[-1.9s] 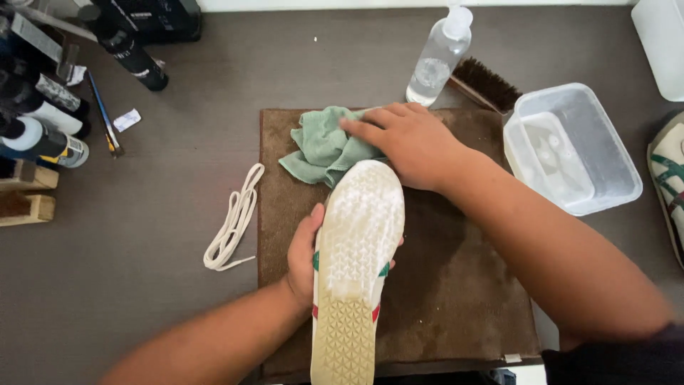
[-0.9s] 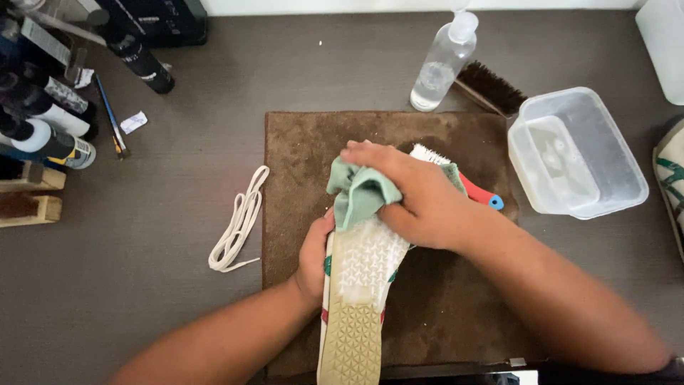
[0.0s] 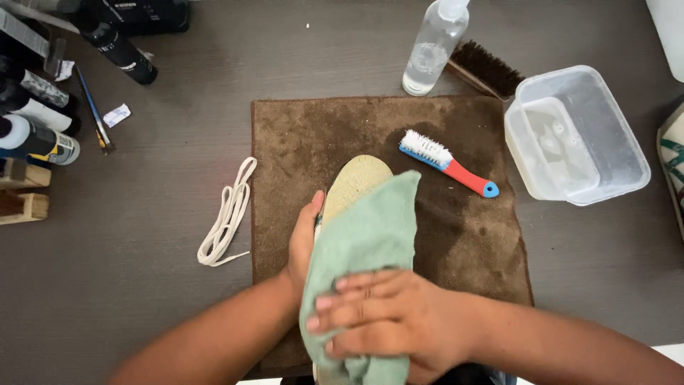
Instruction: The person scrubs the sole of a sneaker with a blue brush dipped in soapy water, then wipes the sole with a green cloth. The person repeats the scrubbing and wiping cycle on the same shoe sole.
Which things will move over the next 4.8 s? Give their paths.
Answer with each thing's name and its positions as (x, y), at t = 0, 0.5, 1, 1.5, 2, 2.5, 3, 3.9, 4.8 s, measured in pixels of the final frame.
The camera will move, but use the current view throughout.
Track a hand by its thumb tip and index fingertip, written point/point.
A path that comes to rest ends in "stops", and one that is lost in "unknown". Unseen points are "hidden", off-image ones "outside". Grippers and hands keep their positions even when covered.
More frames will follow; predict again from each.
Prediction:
white sneaker with tan sole: (353, 192) (355, 280) (351, 267) (348, 279) (355, 235) (360, 227) (351, 275) (354, 259) (353, 257)
green cloth: (361, 257) (400, 149) (366, 245) (414, 197) (320, 302) (345, 274) (425, 227) (364, 245) (357, 286)
left hand: (319, 192)/(392, 213) (329, 193)/(378, 195) (330, 197)/(379, 197) (330, 196)/(374, 193) (322, 192)/(381, 201) (331, 191)/(386, 193) (322, 192)/(372, 187) (320, 192)/(377, 192) (322, 196)/(362, 197)
right hand: (382, 375)/(330, 353) (432, 144)/(422, 77) (357, 294)/(355, 296) (423, 237)/(424, 223) (358, 311)/(345, 301) (368, 283)/(379, 284) (529, 233)/(429, 187) (399, 352)/(340, 330) (340, 303)/(329, 302)

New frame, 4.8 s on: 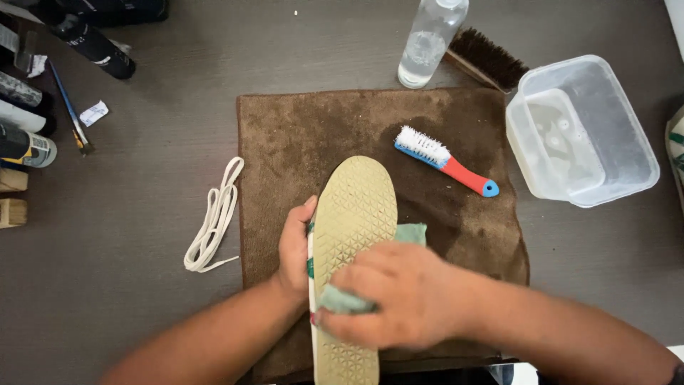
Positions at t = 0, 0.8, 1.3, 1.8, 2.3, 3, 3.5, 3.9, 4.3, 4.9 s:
white sneaker with tan sole: (347, 262) (350, 281) (351, 292) (350, 294) (352, 288) (356, 292) (349, 292) (349, 294) (354, 294) (356, 297)
green cloth: (351, 299) (372, 204) (381, 185) (364, 230) (337, 278) (367, 201) (390, 262) (354, 287) (375, 212) (383, 196)
left hand: (314, 198)/(357, 198) (320, 200)/(366, 195) (326, 208)/(359, 213) (328, 212)/(348, 221) (331, 210)/(362, 213) (334, 214)/(355, 213) (328, 206)/(361, 202) (330, 205)/(363, 212) (335, 208)/(365, 212) (338, 211)/(367, 220)
right hand: (332, 320)/(320, 319) (372, 203)/(366, 188) (382, 190)/(375, 165) (376, 244)/(349, 230) (358, 293)/(334, 299) (380, 209)/(369, 194) (451, 293)/(383, 232) (375, 361)/(355, 267) (370, 226)/(399, 208) (370, 220)/(397, 200)

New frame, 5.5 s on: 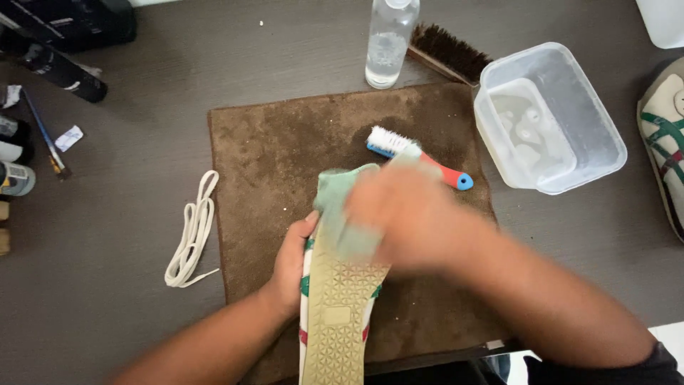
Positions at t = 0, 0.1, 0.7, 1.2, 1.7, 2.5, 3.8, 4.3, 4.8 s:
white sneaker with tan sole: (339, 299) (335, 297) (338, 292) (341, 292) (336, 299) (306, 130) (279, 109) (312, 150) (318, 164)
green cloth: (344, 212) (355, 229) (384, 146) (242, 105) (294, 138) stops
left hand: (317, 217)/(340, 221) (316, 213)/(346, 223) (311, 209)/(347, 215) (312, 208)/(344, 210) (307, 230)/(334, 194) (210, 108)/(236, 72) (183, 91)/(226, 53) (191, 86)/(265, 40) (237, 167)/(352, 139)
right hand: (360, 232)/(364, 220) (316, 321)/(341, 327) (380, 150)/(395, 142) (247, 117)/(256, 83) (345, 139)/(324, 124) (280, 333)/(287, 247) (291, 381)/outside (410, 325)/(446, 181) (463, 245)/(443, 201)

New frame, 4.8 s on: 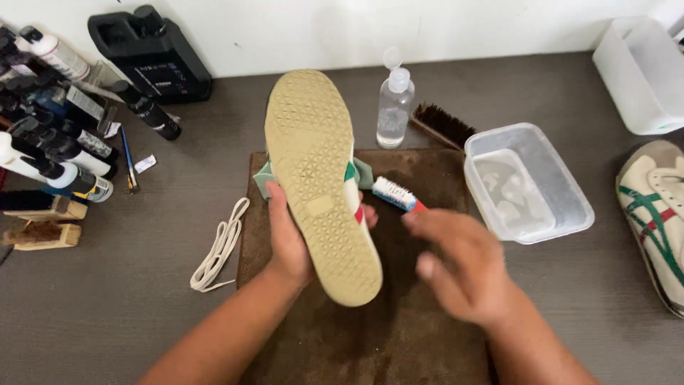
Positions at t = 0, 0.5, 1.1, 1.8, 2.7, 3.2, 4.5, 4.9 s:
white sneaker with tan sole: (321, 190) (334, 236) (355, 248) (362, 249) (360, 252) (355, 249) (359, 254) (360, 255)
blue and red scrub brush: (406, 200) (404, 202) (387, 230) (347, 264) (354, 244) (335, 280) (348, 301) (354, 295)
left hand: (265, 184)/(348, 176) (297, 213)/(344, 211) (328, 224)/(358, 219) (347, 232)/(370, 225) (339, 233)/(363, 223) (332, 226)/(358, 216) (337, 232)/(363, 220) (340, 233)/(367, 226)
right hand: (423, 261)/(413, 227) (418, 221)/(420, 192) (426, 268)/(422, 234) (350, 305)/(366, 294) (370, 259)/(390, 258) (351, 299)/(364, 296) (365, 293)/(376, 299) (368, 284)/(375, 285)

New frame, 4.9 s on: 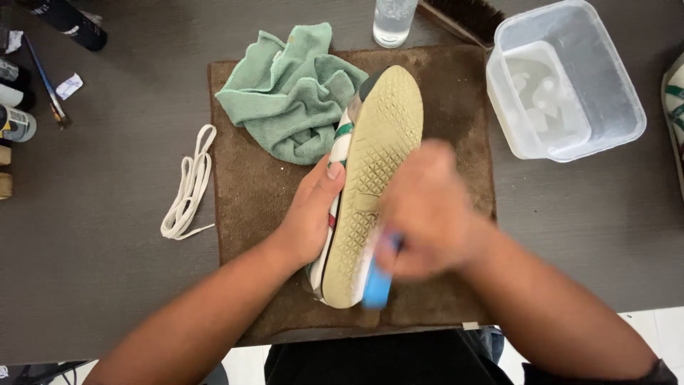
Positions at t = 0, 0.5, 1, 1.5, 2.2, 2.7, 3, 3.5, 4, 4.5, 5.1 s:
white sneaker with tan sole: (366, 189) (365, 190) (365, 188) (362, 191) (370, 189) (365, 194) (372, 187) (371, 193) (369, 194) (376, 185) (350, 180)
blue and red scrub brush: (383, 265) (382, 240) (347, 318) (364, 288) (342, 332) (367, 267) (345, 323) (379, 224) (362, 272) (355, 323) (653, 57)
left hand: (339, 163)/(371, 153) (339, 164)/(373, 152) (343, 170)/(374, 155) (343, 170)/(372, 155) (346, 170)/(373, 163) (350, 174)/(376, 161) (355, 175)/(380, 168) (358, 176)/(382, 160) (359, 176)/(384, 159) (357, 175)/(381, 163) (317, 151)/(362, 158)
right hand: (382, 229)/(390, 228) (381, 206)/(399, 203) (340, 295)/(361, 287) (354, 263)/(376, 253) (323, 317)/(348, 295) (374, 216)/(387, 229) (330, 315)/(361, 290) (382, 188)/(403, 188) (354, 258)/(374, 226) (329, 307)/(360, 281) outside/(682, 53)

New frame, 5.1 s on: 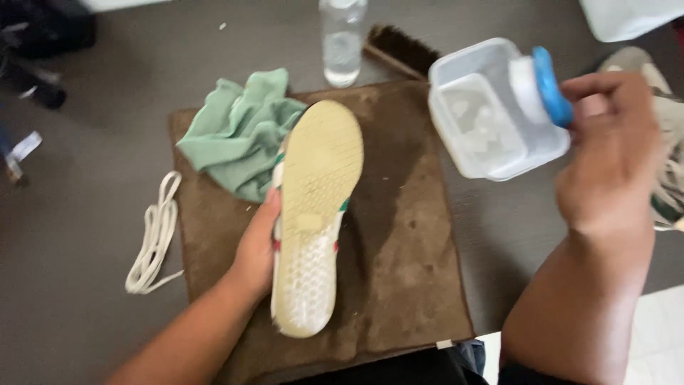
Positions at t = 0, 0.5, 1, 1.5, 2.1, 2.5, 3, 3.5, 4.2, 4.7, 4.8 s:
blue and red scrub brush: (548, 94) (506, 98) (491, 114) (490, 117) (490, 119) (490, 118) (496, 110) (515, 82) (552, 59) (548, 61) (546, 63)
right hand: (592, 93)/(570, 89) (526, 120)/(531, 110) (507, 133)/(514, 130) (505, 136)/(507, 136) (502, 136)/(508, 137) (499, 135)/(505, 136) (507, 128)/(512, 131) (515, 117)/(534, 111) (524, 102)/(561, 93) (518, 104)/(554, 95) (518, 104)/(551, 96)

